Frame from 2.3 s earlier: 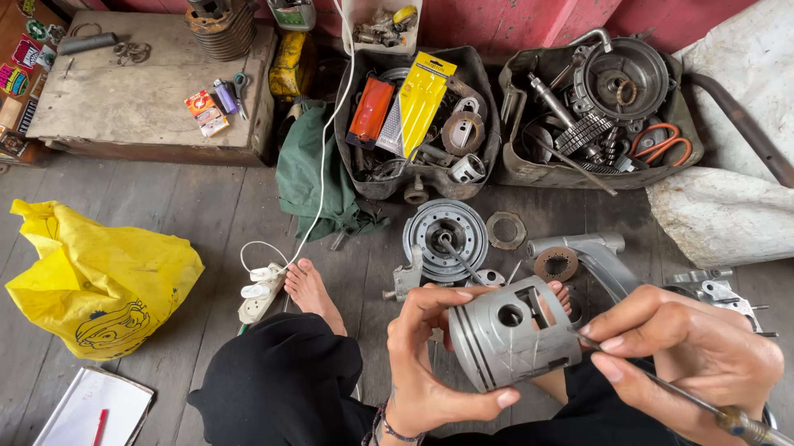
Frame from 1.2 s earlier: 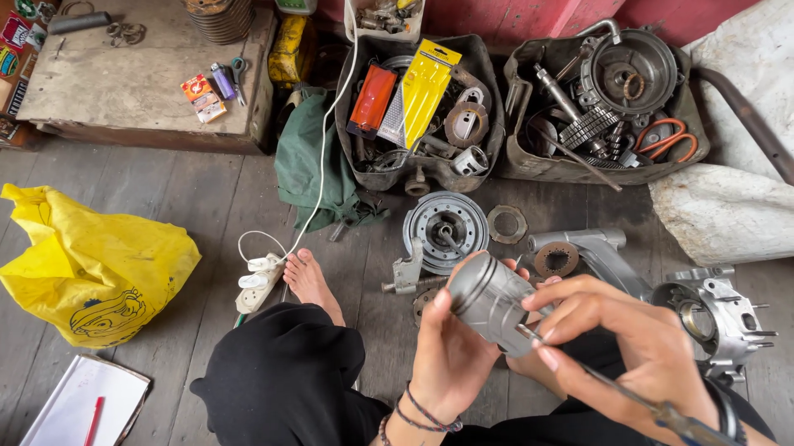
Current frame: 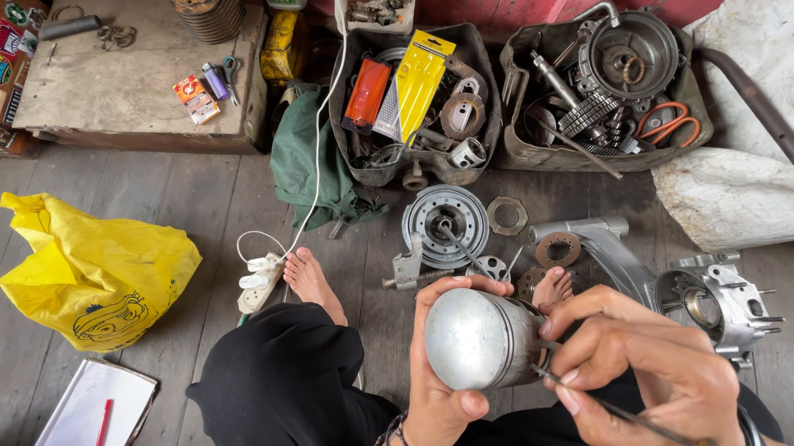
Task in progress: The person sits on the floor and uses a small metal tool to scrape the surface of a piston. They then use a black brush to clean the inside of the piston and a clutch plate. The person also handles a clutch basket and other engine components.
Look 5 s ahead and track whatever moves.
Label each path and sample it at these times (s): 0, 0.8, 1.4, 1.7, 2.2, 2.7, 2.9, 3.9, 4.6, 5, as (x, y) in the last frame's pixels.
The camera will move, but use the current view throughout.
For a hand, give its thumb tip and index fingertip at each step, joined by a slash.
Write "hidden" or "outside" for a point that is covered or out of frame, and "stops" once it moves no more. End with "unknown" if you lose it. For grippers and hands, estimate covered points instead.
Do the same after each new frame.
silver metal piston: (484, 339) (482, 339) (483, 338) (482, 337) (480, 338) (476, 331) (472, 327) (474, 351) (471, 378) (471, 374)
thin metal scraping tool: (620, 413) (619, 413) (621, 404) (618, 411) (590, 421) (562, 411) (558, 410) (598, 412) (616, 417) (617, 417)
left hand: (478, 403)/(465, 287) (479, 401)/(464, 288) (479, 401)/(465, 285) (481, 398)/(465, 285) (481, 398)/(462, 284) (480, 389)/(456, 283) (475, 379)/(451, 280) (458, 393)/(449, 299) (506, 445)/(442, 329) (511, 435)/(439, 327)
right hand: (551, 382)/(583, 395) (547, 381)/(582, 396) (558, 378)/(583, 385) (551, 383)/(581, 392) (539, 396)/(582, 416) (533, 397)/(547, 402) (526, 402)/(535, 398) (547, 402)/(567, 391) (553, 399)/(589, 406) (552, 394)/(590, 411)

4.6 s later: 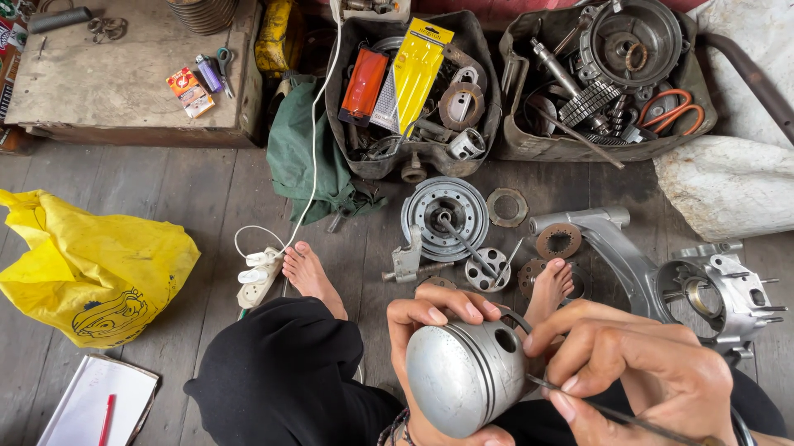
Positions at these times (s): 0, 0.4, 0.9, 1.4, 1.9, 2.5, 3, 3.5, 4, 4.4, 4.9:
silver metal piston: (466, 375) (467, 371) (469, 378) (468, 383) (467, 381) (485, 370) (480, 363) (478, 376) (484, 373) (482, 365) (482, 351)
thin metal scraping tool: (615, 414) (616, 414) (623, 406) (615, 415) (615, 422) (642, 409) (586, 405) (576, 414) (575, 413) (588, 412) (586, 408)
left hand: (502, 444)/(437, 326) (508, 434)/(434, 323) outside/(437, 336) outside/(437, 342) outside/(436, 340) (481, 443)/(447, 317) (472, 436)/(456, 315) (455, 326)/(459, 324) (484, 436)/(465, 324) (480, 432)/(477, 312) (473, 412)/(498, 297)
right hand: (551, 395)/(587, 403) (549, 391)/(589, 408) (549, 375)/(594, 393) (554, 396)/(594, 408) (547, 406)/(596, 415) (581, 387)/(617, 388) (651, 430)/(536, 411) (588, 429)/(590, 429) (579, 428)/(579, 429) (649, 433)/(548, 427) (569, 420)/(562, 392)

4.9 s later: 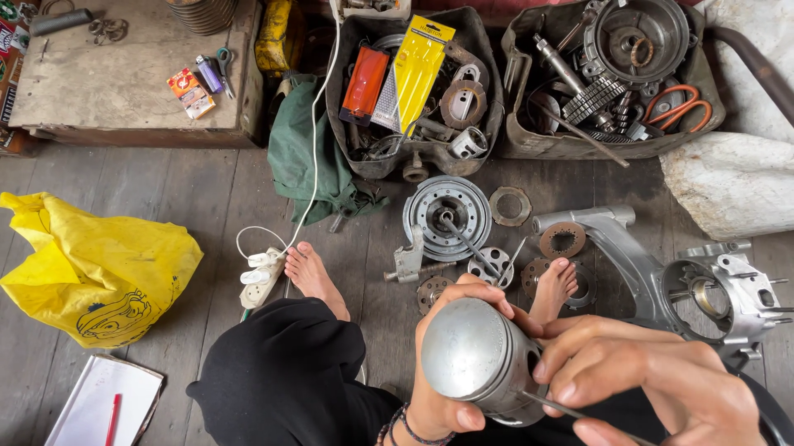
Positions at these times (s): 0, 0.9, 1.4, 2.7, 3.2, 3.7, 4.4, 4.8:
silver metal piston: (481, 359) (477, 344) (477, 350) (479, 372) (475, 343) stops
thin metal scraping tool: (588, 419) (602, 405) (595, 416) (612, 411) (576, 408) (598, 405) (598, 410) (602, 406)
left hand: (472, 423)/(499, 302) (471, 406)/(478, 288) (476, 415)/(481, 295) (477, 421)/(472, 325) (483, 403)/(476, 295) (487, 383)/(476, 287) (484, 379)/(484, 291) (487, 373)/(494, 295)
right hand: (571, 431)/(563, 402) (561, 393)/(590, 405) (558, 415)/(591, 414) (561, 390)/(593, 407) (539, 404)/(577, 417) (548, 381)/(581, 399) (540, 387)/(577, 401) (544, 380)/(588, 401)

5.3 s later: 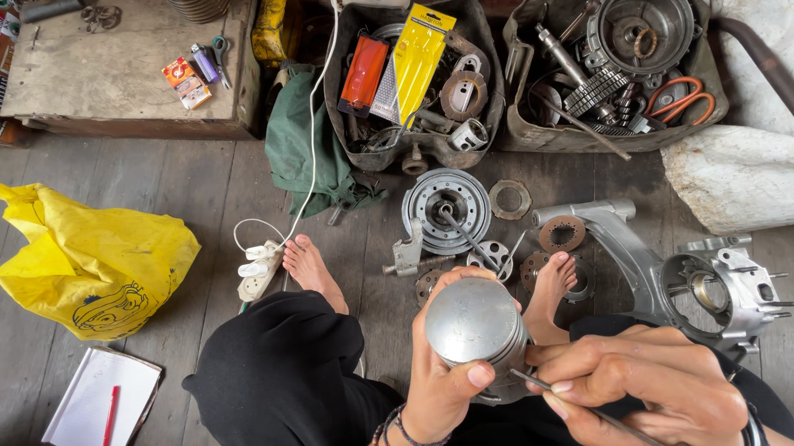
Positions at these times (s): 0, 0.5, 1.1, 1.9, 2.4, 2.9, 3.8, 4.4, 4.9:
silver metal piston: (478, 337) (477, 328) (481, 336) (472, 331) (467, 333) (466, 325) (470, 327) (488, 332) (486, 343)
thin metal scraping tool: (589, 409) (598, 398) (591, 404) (562, 401) (555, 402) (547, 404) (546, 406) (682, 376) (604, 398)
left hand: (488, 369)/(495, 290) (487, 353)/(501, 292) (491, 356)/(502, 289) (475, 364)/(470, 270) (481, 373)/(460, 275) (480, 357)/(457, 268) (478, 357)/(460, 271) (433, 337)/(489, 271) (465, 400)/(470, 285)
right hand: (541, 378)/(583, 402) (544, 372)/(590, 395) (542, 388)/(571, 397) (530, 384)/(559, 401) (528, 374)/(564, 414) (522, 386)/(551, 414) (518, 392)/(546, 417) (654, 361)/(670, 353) (564, 399)/(593, 389)

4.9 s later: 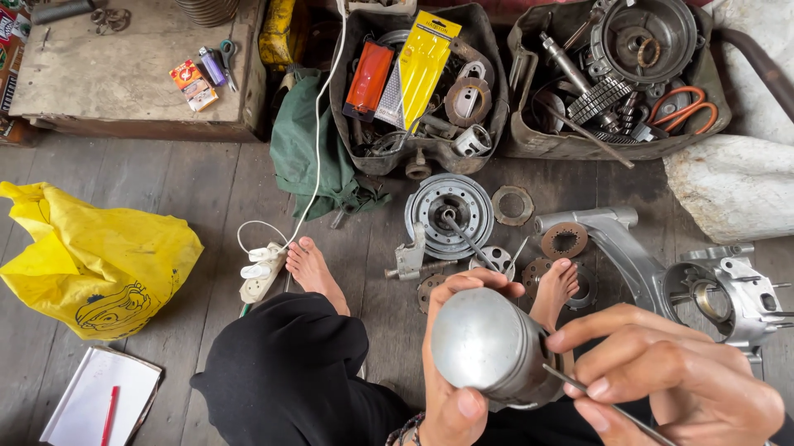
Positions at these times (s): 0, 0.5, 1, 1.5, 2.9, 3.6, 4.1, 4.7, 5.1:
silver metal piston: (494, 348) (482, 361) (477, 369) (476, 374) (492, 363) (494, 359) (490, 348) (500, 363) (499, 364)
thin metal scraping tool: (610, 405) (574, 418) (567, 418) (560, 423) (612, 416) (568, 420) (552, 419) (586, 420) (595, 416)
left hand: (474, 403)/(477, 290) (482, 431)/(448, 313) (478, 438)/(440, 322) (475, 440)/(439, 329) (465, 422)/(458, 312) (478, 418)/(468, 309) (482, 396)/(459, 300) (476, 409)/(484, 310) (478, 420)/(481, 313)
right hand: (570, 405)/(599, 395) (550, 417)/(578, 418) (542, 411)/(588, 429) (571, 429)/(588, 441) (588, 433)/(625, 419) (578, 435)/(595, 442) (550, 418)/(565, 437) (566, 417)/(597, 429) (569, 405)/(611, 428)

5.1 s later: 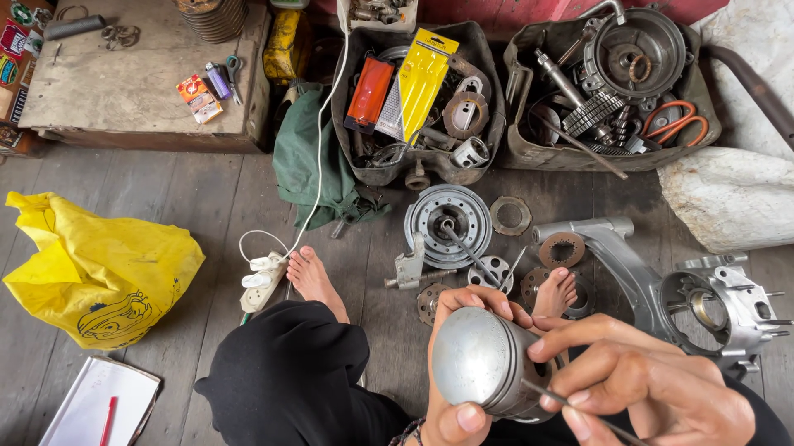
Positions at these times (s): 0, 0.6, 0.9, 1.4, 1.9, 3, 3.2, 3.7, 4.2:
silver metal piston: (494, 363) (482, 386) (478, 383) (484, 365) (471, 369) (475, 373) (472, 372) (475, 374) (487, 354)
thin metal scraping tool: (586, 413) (623, 401) (593, 413) (577, 407) (548, 417) (583, 410) (579, 415) (602, 407) (619, 394)
left hand: (473, 415)/(476, 316) (422, 362)/(510, 333) (418, 331)/(526, 333) (423, 342)/(503, 294) (443, 401)/(477, 309) (447, 408)/(483, 314) (447, 408)/(480, 313) (439, 410)/(485, 311) (450, 412)/(484, 290)
right hand: (560, 402)/(601, 424) (584, 387)/(599, 389) (569, 417)/(602, 417) (557, 392)/(590, 415) (547, 424)/(576, 429) (558, 400)/(593, 418) (556, 416)/(586, 420) (556, 392)/(582, 403) (584, 383)/(593, 381)

